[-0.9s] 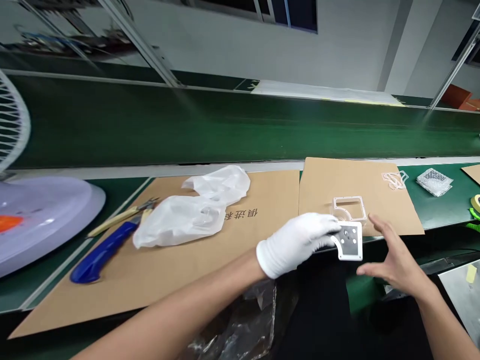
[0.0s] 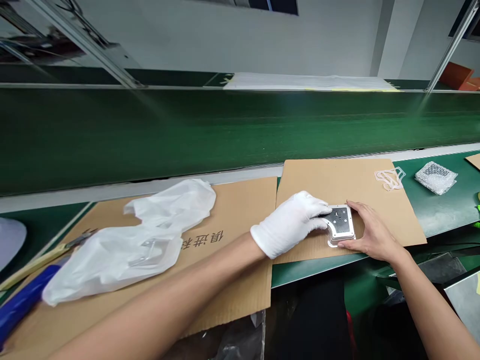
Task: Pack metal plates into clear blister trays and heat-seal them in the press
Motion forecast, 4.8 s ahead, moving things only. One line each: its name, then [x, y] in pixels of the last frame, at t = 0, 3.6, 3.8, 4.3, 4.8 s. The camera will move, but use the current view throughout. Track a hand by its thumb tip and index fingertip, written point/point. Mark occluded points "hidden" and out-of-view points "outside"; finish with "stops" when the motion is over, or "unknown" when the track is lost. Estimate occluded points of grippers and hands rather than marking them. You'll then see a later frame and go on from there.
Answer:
left hand: [333, 220]/[323, 226] outside outside outside outside
right hand: [339, 244]/[344, 202] outside outside outside outside

